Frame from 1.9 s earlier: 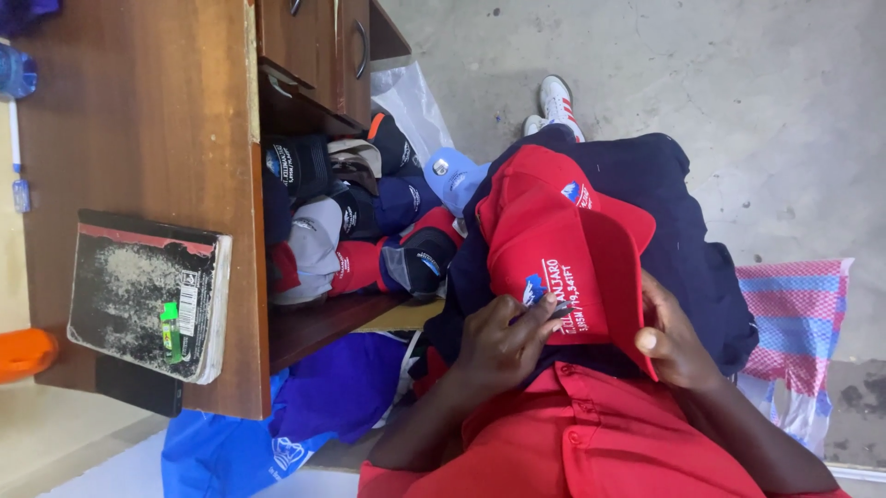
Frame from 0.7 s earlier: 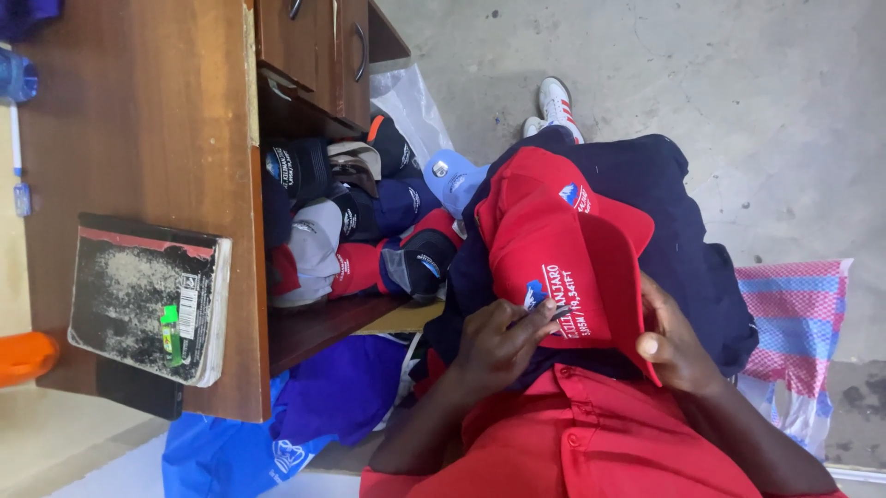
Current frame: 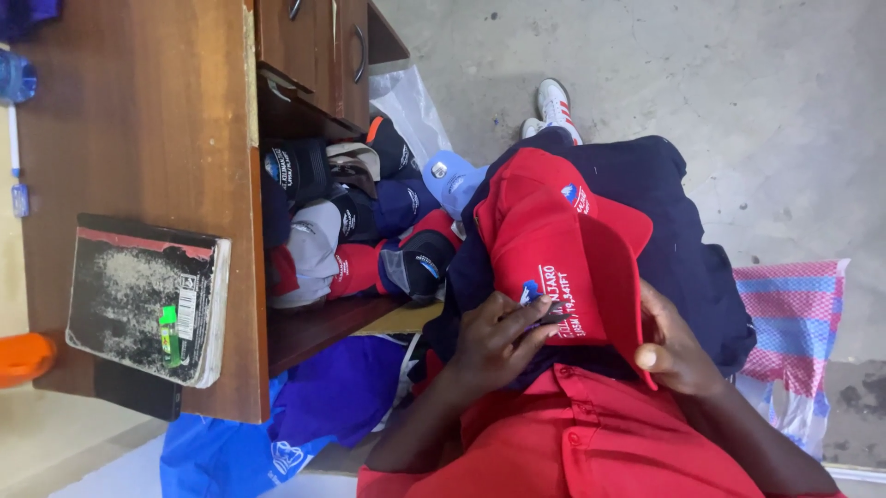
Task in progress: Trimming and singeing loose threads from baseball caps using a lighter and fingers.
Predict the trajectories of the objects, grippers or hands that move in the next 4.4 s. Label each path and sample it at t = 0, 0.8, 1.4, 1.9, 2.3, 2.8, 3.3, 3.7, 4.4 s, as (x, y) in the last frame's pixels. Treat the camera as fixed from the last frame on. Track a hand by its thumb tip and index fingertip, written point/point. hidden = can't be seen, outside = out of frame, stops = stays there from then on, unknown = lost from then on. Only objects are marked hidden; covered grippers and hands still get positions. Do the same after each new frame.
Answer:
right hand: (640, 363)/(599, 274) (637, 362)/(595, 277) (638, 363)/(592, 282) (626, 368)/(585, 288) (640, 359)/(591, 283) (653, 370)/(608, 277) (652, 373)/(603, 283) (649, 374)/(603, 287) (643, 367)/(597, 290)

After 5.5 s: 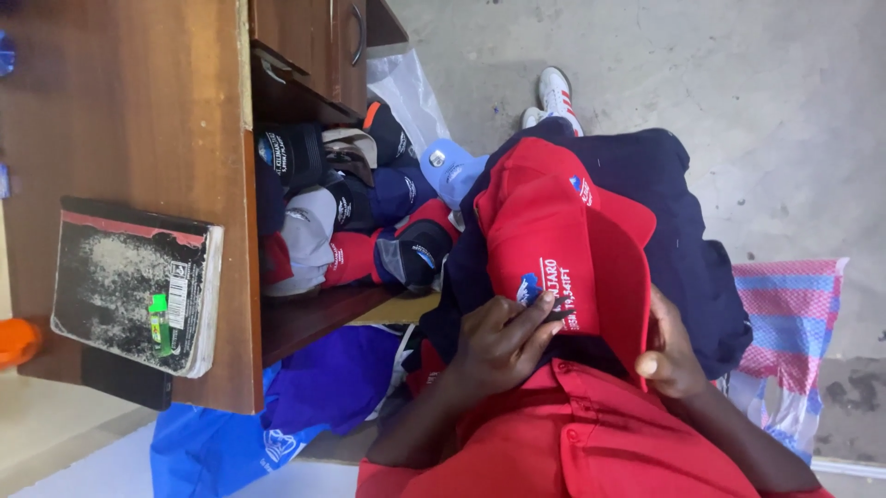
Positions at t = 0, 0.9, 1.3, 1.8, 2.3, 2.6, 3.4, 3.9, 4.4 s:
right hand: (641, 368)/(606, 274) (638, 354)/(619, 277) (644, 373)/(611, 286) (660, 381)/(622, 287) (656, 385)/(613, 279) (653, 387)/(610, 276) stops

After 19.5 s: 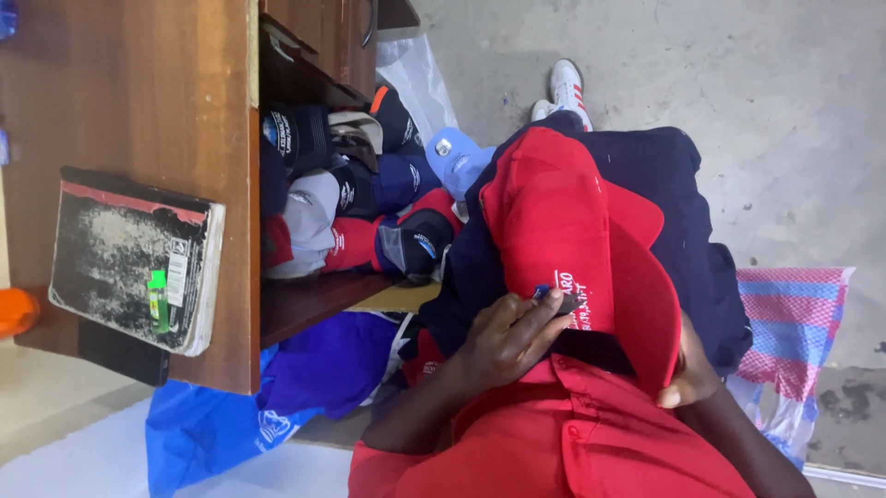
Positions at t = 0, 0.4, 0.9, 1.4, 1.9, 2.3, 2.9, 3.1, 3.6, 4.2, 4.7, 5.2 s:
red Kilimanjaro baseball cap: hidden hidden hidden hidden hidden hidden (609, 283) (606, 274) (615, 282) (534, 256) (552, 301) (553, 276)
small dark thread snips: (566, 304) (565, 302) (565, 301) (564, 299) (551, 289) (553, 290) hidden hidden hidden hidden (424, 347) (433, 271)
left hand: (565, 317)/(562, 293) (561, 312)/(560, 291) (559, 306)/(558, 286) (571, 310)/(562, 285) (554, 304)/(545, 281) (559, 301)/(553, 281) (571, 387)/(584, 366) (549, 321)/(559, 292) (469, 263)/(465, 232) (571, 338)/(551, 297) (466, 349)/(462, 315) (457, 272)/(458, 247)

